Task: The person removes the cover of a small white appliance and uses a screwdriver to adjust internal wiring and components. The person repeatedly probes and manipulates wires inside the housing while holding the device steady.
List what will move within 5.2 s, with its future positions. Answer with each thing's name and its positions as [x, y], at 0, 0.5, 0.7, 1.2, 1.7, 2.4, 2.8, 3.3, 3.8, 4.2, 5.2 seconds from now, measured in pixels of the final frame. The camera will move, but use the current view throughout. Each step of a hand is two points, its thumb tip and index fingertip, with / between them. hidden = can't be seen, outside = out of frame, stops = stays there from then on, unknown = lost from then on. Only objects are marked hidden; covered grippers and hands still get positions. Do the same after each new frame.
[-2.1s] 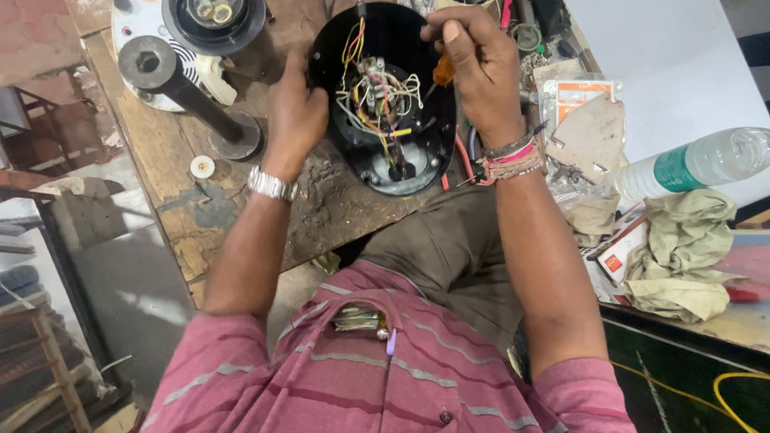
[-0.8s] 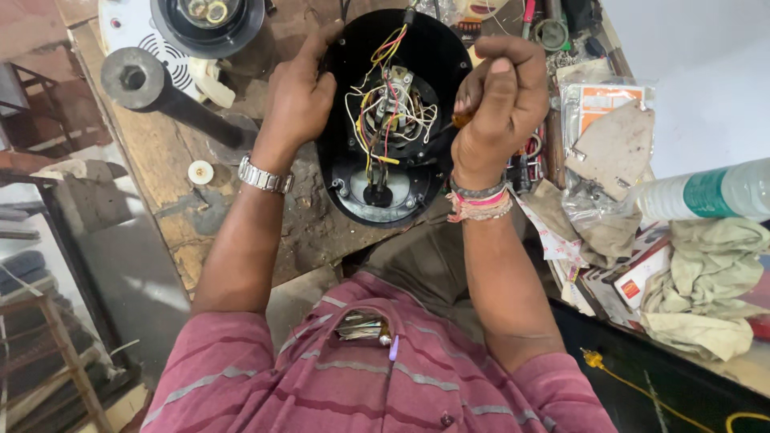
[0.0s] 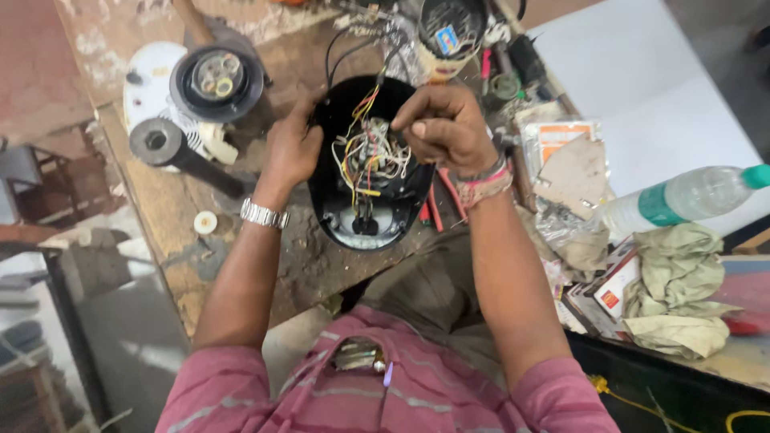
orange-handled screwdriver: hidden hidden hidden hidden hidden hidden hidden hidden [414, 149] [411, 133] [454, 95]
left hand: [315, 128]/[319, 86] [371, 143]/[374, 124] [403, 175]/[407, 157] [406, 155]/[413, 139] [403, 162]/[409, 144] [401, 164]/[405, 149] [403, 164]/[407, 146] [413, 168]/[413, 145] [399, 142]/[400, 106] [319, 86]/[298, 52] [330, 96]/[326, 88]
right hand: [419, 121]/[401, 114] [387, 110]/[410, 106] [393, 139]/[409, 120] [396, 138]/[387, 100] [392, 130]/[402, 102] [384, 145]/[395, 115] [389, 144]/[405, 116] [399, 137]/[405, 119] [398, 156]/[393, 119] [407, 131]/[396, 106] [443, 105]/[457, 50]

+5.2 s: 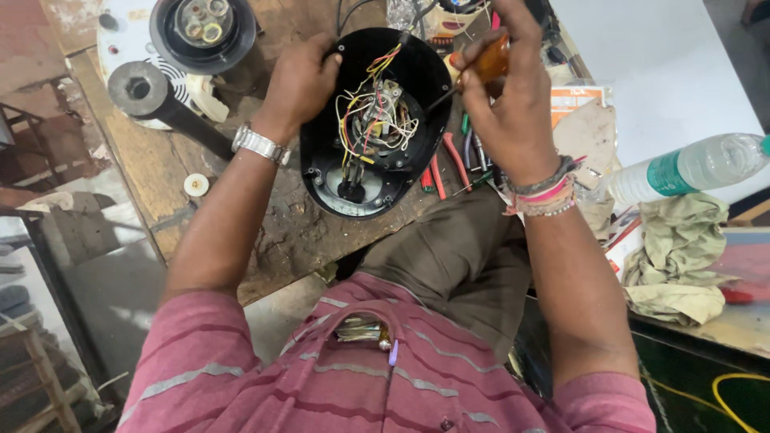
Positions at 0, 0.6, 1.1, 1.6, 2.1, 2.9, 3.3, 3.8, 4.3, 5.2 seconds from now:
orange-handled screwdriver: [484, 66] [458, 60] [447, 59] [451, 58] [452, 57] [452, 55] [451, 51] [453, 78] [447, 48] [436, 80]
left hand: [336, 58]/[332, 48] [330, 66]/[325, 28] [331, 66]/[326, 29] [330, 68]/[326, 31] [330, 69]/[326, 29] [329, 69]/[326, 30] [334, 66]/[330, 36] [340, 56]/[343, 41] [337, 53]/[339, 37] [328, 78]/[333, 62]
right hand: [468, 76]/[495, 11] [448, 65]/[456, 8] [438, 65]/[443, 10] [442, 62]/[448, 14] [442, 63]/[446, 11] [442, 62]/[446, 14] [421, 59]/[450, 3] [466, 9]/[456, 10] outside [425, 10]/[410, 23]

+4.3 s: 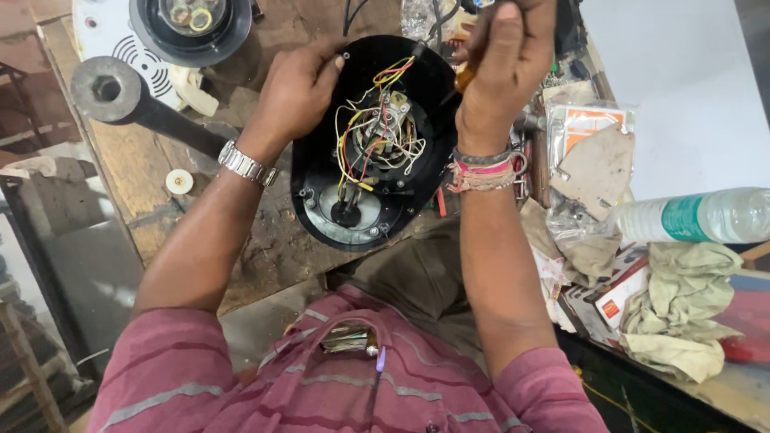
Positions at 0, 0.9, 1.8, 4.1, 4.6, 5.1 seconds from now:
orange-handled screwdriver: [464, 77] [449, 112] [455, 81] hidden [458, 100] [516, 101]
left hand: [342, 60]/[346, 41] [330, 85]/[336, 66] [340, 63]/[346, 49] [337, 72]/[339, 33] [337, 73]/[340, 33] [345, 65]/[354, 42]
right hand: [514, 12]/[495, 9] [446, 36]/[426, 45] [443, 87]/[435, 38] unknown

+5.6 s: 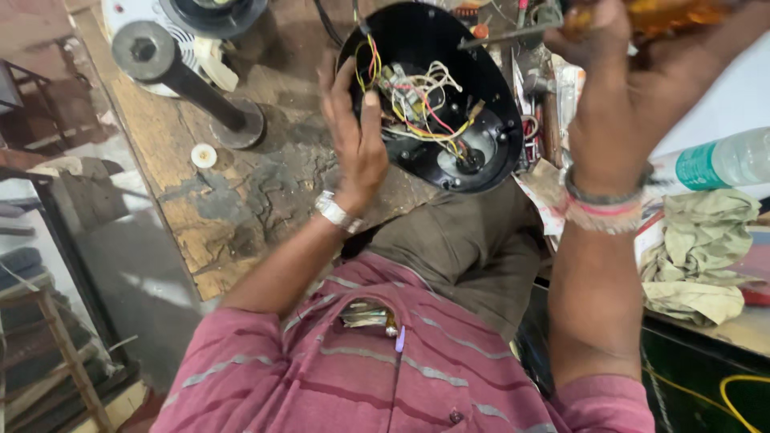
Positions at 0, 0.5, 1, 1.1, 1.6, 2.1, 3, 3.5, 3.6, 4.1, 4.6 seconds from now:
black appliance housing with motor and wires: [428, 96] [453, 83] [453, 100] [453, 109] [462, 128] [467, 129] [462, 121] stops
orange-handled screwdriver: [608, 19] [645, 160] [570, 146] [583, 161] [629, 262] [525, 205] [515, 196] stops
left hand: [378, 99]/[358, 55] [401, 161]/[389, 136] [414, 182]/[424, 171] [415, 197]/[429, 184] [417, 208]/[424, 199] [416, 211]/[418, 204] [415, 205]/[420, 195] stops
right hand: [607, 41]/outside [650, 152]/[750, 145] [545, 147]/[650, 117] [554, 158]/[659, 137] [584, 243]/[694, 272] [507, 202]/[562, 191] [497, 195]/[546, 181] [497, 194]/[547, 181] [497, 194]/[546, 180] [497, 194]/[548, 181] [492, 191]/[540, 177]

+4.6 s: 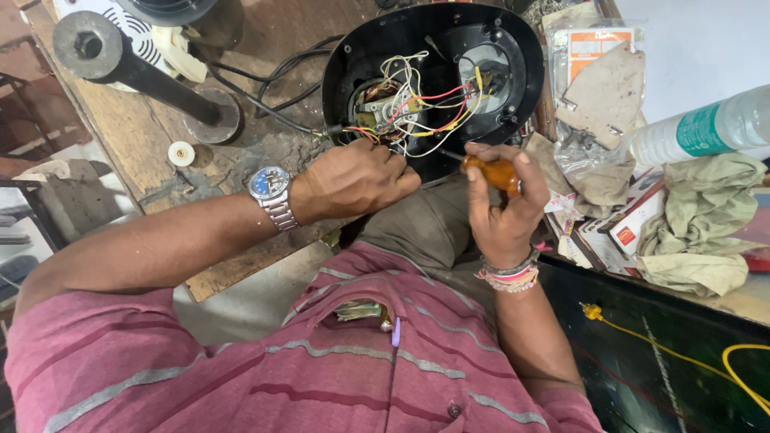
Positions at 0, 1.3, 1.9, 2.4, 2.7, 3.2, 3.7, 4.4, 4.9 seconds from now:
black appliance housing with motor and wires: [433, 93] [404, 57] [384, 59] [397, 42] stops
orange-handled screwdriver: [488, 171] [459, 79] [433, 83] [416, 72] [424, 78] hidden hidden hidden hidden
left hand: [392, 187]/[397, 177] [387, 161]/[383, 155] [433, 131]/[423, 102] [425, 103]/[420, 67] [430, 97]/[423, 67] [430, 97]/[425, 71] [425, 104]/[419, 82] [430, 108]/[426, 86] [428, 109]/[419, 87]
right hand: [469, 166]/[516, 148] [436, 59]/[413, 61] [449, 93]/[429, 54] [413, 92]/[417, 47] [423, 82]/[414, 46] [415, 71]/[421, 38] [412, 86]/[405, 61] [404, 96]/[404, 65] [402, 70]/[407, 33]

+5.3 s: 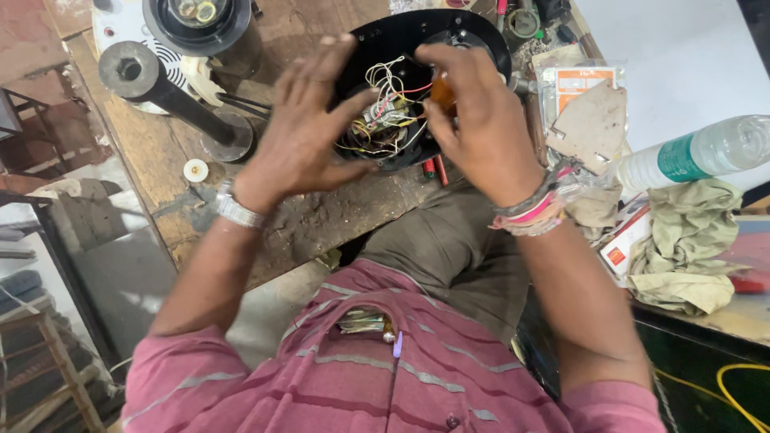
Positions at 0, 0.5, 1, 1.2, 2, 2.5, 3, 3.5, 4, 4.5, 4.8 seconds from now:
black appliance housing with motor and wires: [415, 88] [407, 90] [409, 100] [417, 107] [439, 119] [442, 124] [443, 123] [438, 112] [420, 92] [434, 96] [433, 85]
orange-handled screwdriver: [442, 93] [500, 105] [473, 192] [455, 188] [448, 189] [439, 185] [440, 185] [413, 182] [385, 131] hidden hidden
left hand: [371, 166]/[373, 98] [363, 182]/[341, 135] [372, 194]/[355, 158] [371, 197]/[356, 161] [370, 191]/[368, 158] [371, 196]/[370, 161] [371, 195]/[370, 161] [371, 188]/[371, 150] [376, 185]/[360, 135] [389, 187]/[377, 120] [388, 168]/[374, 119]
right hand: [433, 110]/[431, 55] [474, 120]/[549, 63] [456, 195]/[523, 178] [435, 191]/[486, 174] [429, 191]/[467, 173] [422, 190]/[457, 166] [422, 191]/[457, 167] [396, 205]/[412, 168] [404, 117]/[383, 118] [357, 168]/[362, 177] [367, 150]/[351, 125]

